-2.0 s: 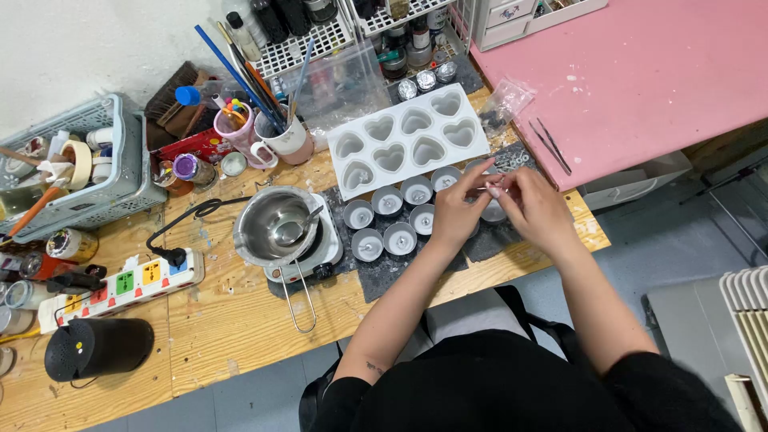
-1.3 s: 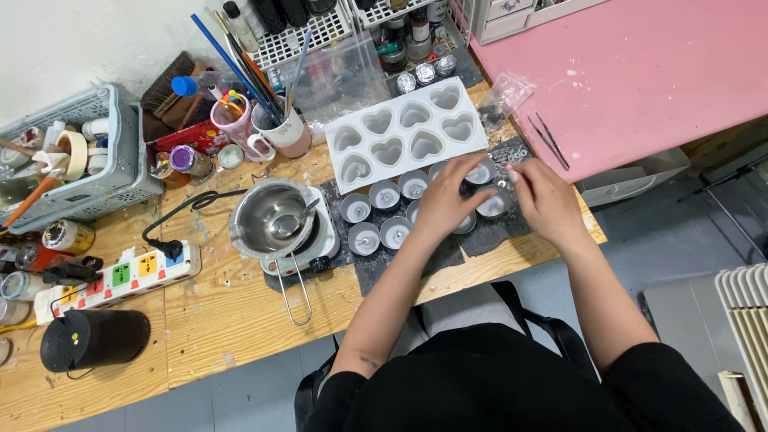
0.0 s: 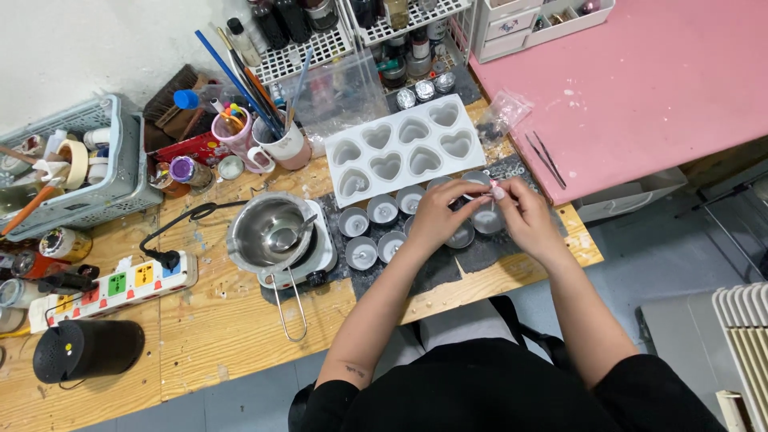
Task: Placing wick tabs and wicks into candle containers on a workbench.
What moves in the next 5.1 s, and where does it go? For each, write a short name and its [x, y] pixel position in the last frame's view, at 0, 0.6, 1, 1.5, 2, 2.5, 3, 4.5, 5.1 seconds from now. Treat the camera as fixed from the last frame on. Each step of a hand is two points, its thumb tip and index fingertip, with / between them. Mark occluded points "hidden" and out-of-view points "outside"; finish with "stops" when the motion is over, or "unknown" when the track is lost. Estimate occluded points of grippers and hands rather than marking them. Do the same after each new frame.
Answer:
metal wick tab with short wick: [493, 196] [437, 160] [425, 164] [409, 169] [415, 165] hidden hidden [422, 161] [422, 161]
left hand: [485, 204]/[485, 189] [417, 177]/[410, 168] [411, 186]/[406, 182] [412, 178]/[403, 163] [418, 175]/[410, 166] [411, 188]/[402, 180] [412, 187]/[405, 180] [515, 257]/[519, 236] [517, 268]/[514, 256]
right hand: [497, 192]/[496, 192] [450, 166]/[449, 157] [429, 158]/[417, 152] [417, 168]/[414, 161] [423, 165]/[420, 156] [430, 161]/[420, 155] [432, 160]/[418, 156] [522, 205]/[535, 190] [528, 213]/[519, 204]

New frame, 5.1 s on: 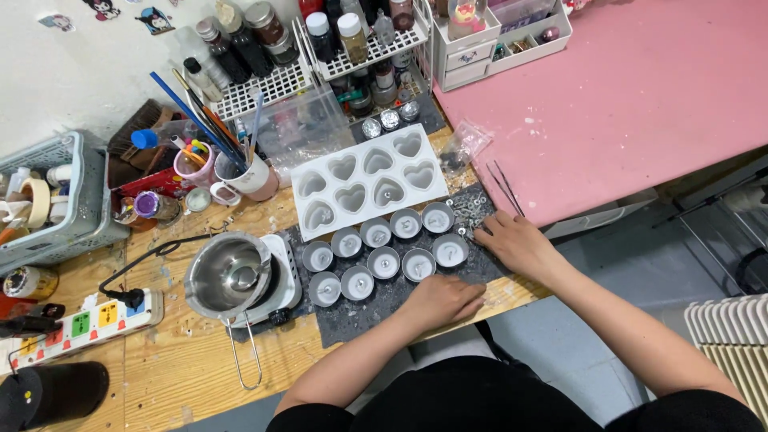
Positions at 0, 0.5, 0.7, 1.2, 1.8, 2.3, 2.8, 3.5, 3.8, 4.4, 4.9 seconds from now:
left hand: [481, 303]/[479, 291] [484, 304]/[484, 295] [483, 303]/[483, 296] [482, 304]/[480, 299] [482, 300]/[479, 292] [473, 247]/[466, 215] [486, 245]/[482, 201] [488, 247]/[482, 201] [488, 244]/[479, 199] [486, 238]/[480, 199] [497, 227]/[496, 211]
right hand: [493, 245]/[484, 236] [480, 240]/[479, 226] [492, 222]/[499, 209] [487, 225]/[487, 216] [485, 220]/[491, 213] [493, 223]/[492, 219] [490, 223]/[493, 220] [490, 226]/[489, 220] [492, 233]/[488, 223] [504, 226]/[505, 223] [523, 217]/[523, 219]

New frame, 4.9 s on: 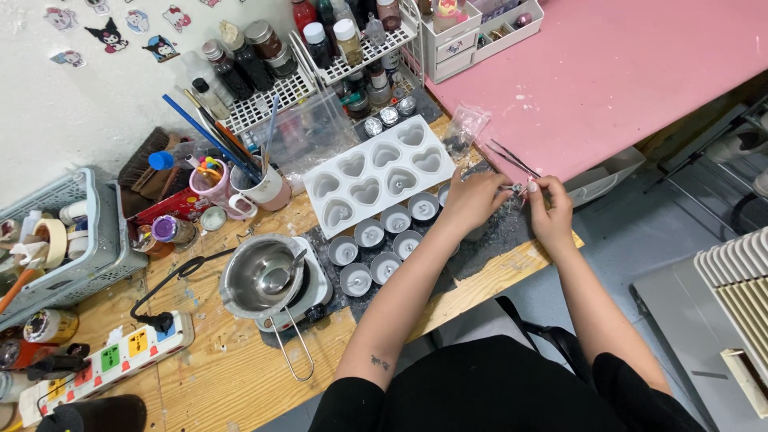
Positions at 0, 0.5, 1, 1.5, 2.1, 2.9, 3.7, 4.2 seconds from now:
metal wick tab with short wick: [516, 188] [506, 200] [507, 205] [510, 203] [453, 215] [419, 209] [357, 189] hidden
left hand: [509, 197]/[505, 183] [507, 209]/[498, 201] [497, 212]/[498, 202] [508, 204]/[497, 197] [451, 220]/[448, 223] [411, 213]/[413, 217] [371, 216]/[365, 215] [381, 221]/[375, 225]
right hand: [531, 184]/[532, 186] [515, 199]/[509, 209] [521, 195]/[513, 207] [512, 206]/[506, 210] [458, 220]/[455, 223] [429, 212]/[430, 208] [371, 193]/[366, 187] [369, 188]/[354, 191]

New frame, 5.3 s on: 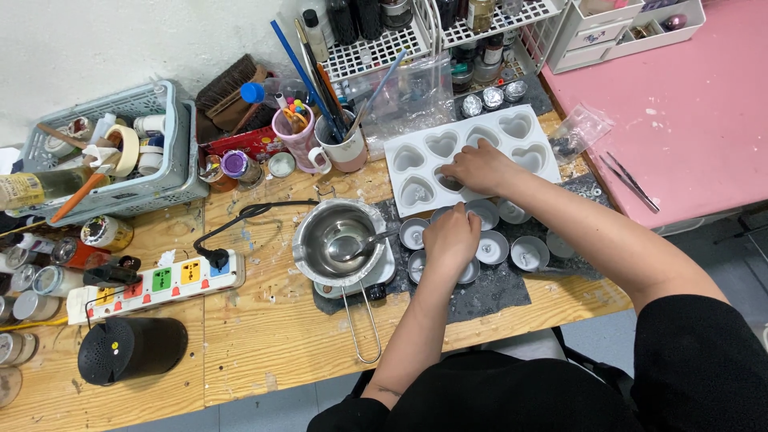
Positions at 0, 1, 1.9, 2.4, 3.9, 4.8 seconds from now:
metal wick tab with short wick: hidden hidden hidden hidden [633, 222] [590, 211]
left hand: [472, 215]/[463, 218] [525, 222]/[526, 208] [600, 228]/[604, 215] [602, 216]/[607, 215] [632, 218]/[621, 213] [570, 209]/[576, 204]
right hand: [460, 175]/[442, 173] [600, 185]/[611, 180] [618, 233]/[623, 224] [621, 244]/[638, 229] [640, 236]/[656, 228] [598, 228]/[601, 218]

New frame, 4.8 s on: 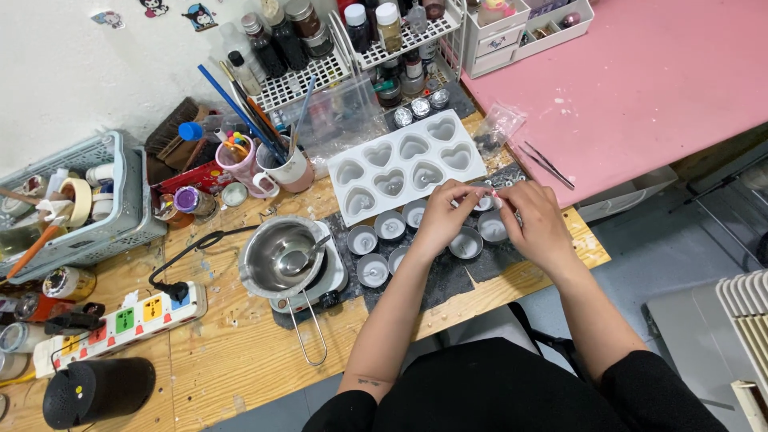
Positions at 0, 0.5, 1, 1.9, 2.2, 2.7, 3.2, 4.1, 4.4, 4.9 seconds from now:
metal wick tab with short wick: [492, 192] [484, 199] [467, 154] [456, 162] stops
left hand: [481, 194]/[488, 189] [471, 200]/[480, 200] [439, 211]/[438, 203] [442, 213]/[439, 204] [441, 213]/[437, 205] [445, 213]/[441, 202] [513, 219]/[516, 203] [520, 200]/[519, 199] [512, 194]/[512, 198] [532, 199]/[528, 191]
right hand: [501, 206]/[501, 197] [495, 212]/[492, 199] [477, 154]/[478, 149] [461, 157]/[458, 156] [463, 158]/[460, 156] [492, 143]/[499, 134] [534, 216]/[545, 199] [539, 214]/[548, 201] [533, 222]/[544, 197] [533, 222]/[548, 206]

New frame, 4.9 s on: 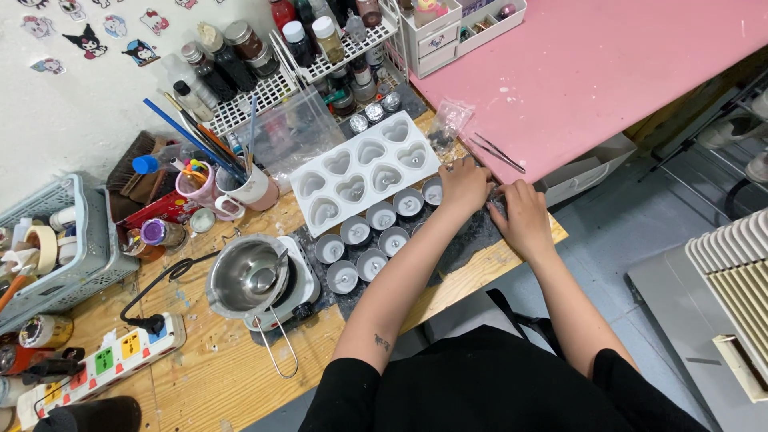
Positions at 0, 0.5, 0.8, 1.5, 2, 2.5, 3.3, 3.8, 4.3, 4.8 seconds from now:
metal wick tab with short wick: hidden hidden hidden [485, 205] [449, 221] [408, 237] [362, 220] [357, 215] [316, 218] [315, 219]
left hand: [489, 187]/[485, 179] [484, 173]/[483, 171] [492, 168]/[487, 164] [484, 221]/[480, 207] [438, 241]/[433, 214] [402, 243]/[403, 232] [364, 228]/[362, 218] [366, 227]/[360, 216] [351, 231]/[332, 224] [354, 233]/[338, 226]
right hand: [490, 209]/[500, 192] [492, 208]/[501, 193] [494, 207]/[503, 190] [491, 199]/[489, 206] [461, 218]/[465, 218] [413, 236]/[417, 234] [369, 220]/[365, 212] [368, 215]/[361, 208] [328, 208]/[322, 208] [324, 211]/[316, 213]

